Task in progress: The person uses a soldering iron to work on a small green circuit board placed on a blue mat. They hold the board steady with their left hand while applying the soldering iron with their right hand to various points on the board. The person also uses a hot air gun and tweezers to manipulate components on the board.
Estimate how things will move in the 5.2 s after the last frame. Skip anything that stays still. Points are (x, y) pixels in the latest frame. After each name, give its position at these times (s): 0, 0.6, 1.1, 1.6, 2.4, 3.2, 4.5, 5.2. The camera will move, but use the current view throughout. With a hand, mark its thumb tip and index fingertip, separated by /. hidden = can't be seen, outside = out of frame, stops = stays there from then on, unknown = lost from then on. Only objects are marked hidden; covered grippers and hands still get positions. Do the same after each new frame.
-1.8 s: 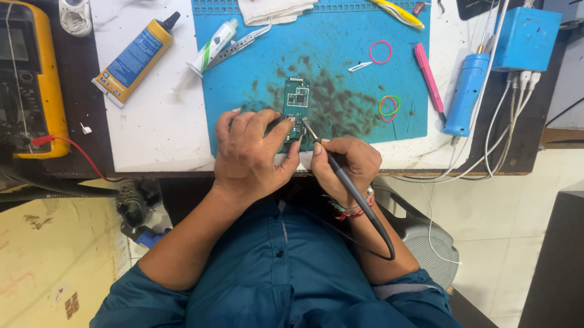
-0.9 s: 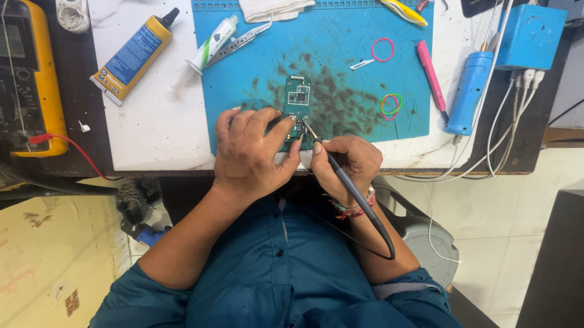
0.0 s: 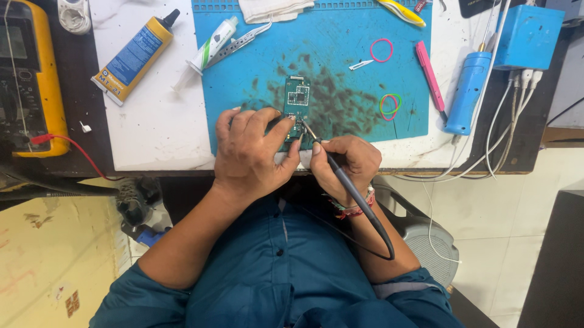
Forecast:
right hand: (318, 144)/(327, 146) (318, 144)/(327, 146) (317, 145)/(327, 147) (317, 145)/(327, 147) (317, 146)/(326, 148) (317, 146)/(327, 149) (318, 145)/(327, 146) (332, 145)/(345, 141)

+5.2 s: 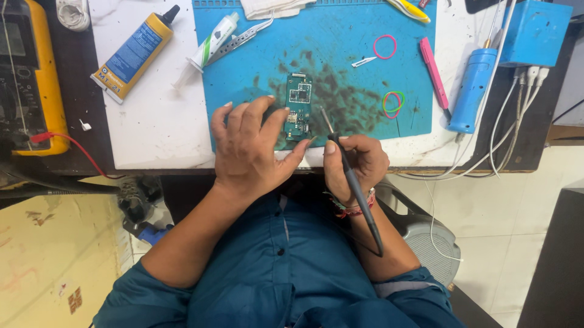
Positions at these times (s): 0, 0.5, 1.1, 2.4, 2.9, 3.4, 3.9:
black soldering iron: (348, 169) (345, 167) (333, 174) stops
left hand: (303, 143)/(284, 110) (287, 139)/(277, 101) (286, 140)/(277, 100) (286, 137)/(279, 119) (287, 137)/(280, 118) unknown
right hand: (331, 142)/(343, 138) (325, 141)/(334, 131) (311, 149)/(321, 145) stops

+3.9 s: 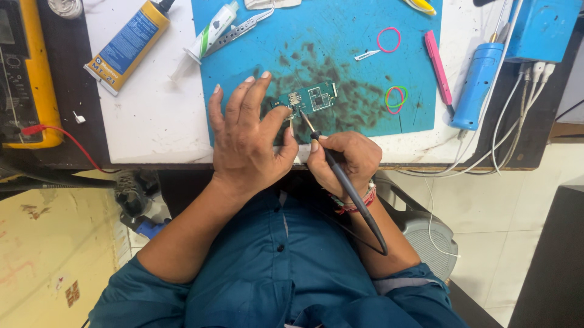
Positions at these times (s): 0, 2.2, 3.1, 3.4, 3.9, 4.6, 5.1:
left hand: (291, 132)/(284, 113) outside (294, 123)/(291, 107) stops

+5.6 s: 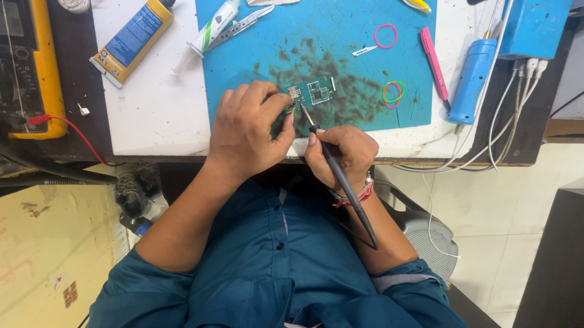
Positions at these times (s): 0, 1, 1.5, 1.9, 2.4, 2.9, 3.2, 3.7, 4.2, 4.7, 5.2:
black soldering iron: (333, 164) (333, 164) (333, 163) (334, 164) (333, 164) (334, 163) (334, 163) (334, 163) (334, 164) (349, 161) (351, 155)
right hand: (313, 136)/(323, 136) (313, 137)/(323, 137) (313, 137)/(323, 136) (314, 137)/(323, 136) (313, 137)/(323, 136) (314, 137)/(323, 136) (314, 137)/(323, 136) (313, 137)/(323, 136) (314, 137)/(323, 136) (332, 135)/(344, 129) (335, 133)/(352, 124)

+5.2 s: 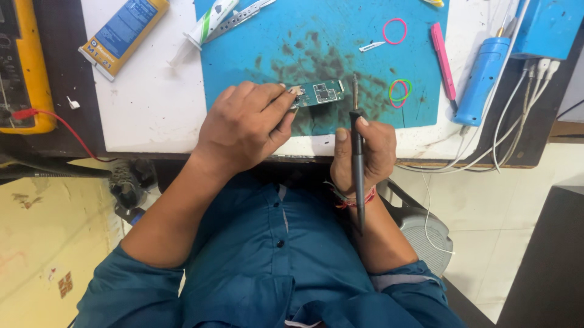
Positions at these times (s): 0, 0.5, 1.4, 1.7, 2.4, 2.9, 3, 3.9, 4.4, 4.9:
black soldering iron: (358, 153) (360, 151) (378, 137) (376, 140) (371, 136) (372, 137) (372, 137) (368, 135) stops
right hand: (342, 129)/(360, 121) (343, 132)/(362, 122) (364, 113)/(361, 116) (361, 116)/(357, 118) (353, 112)/(352, 118) stops

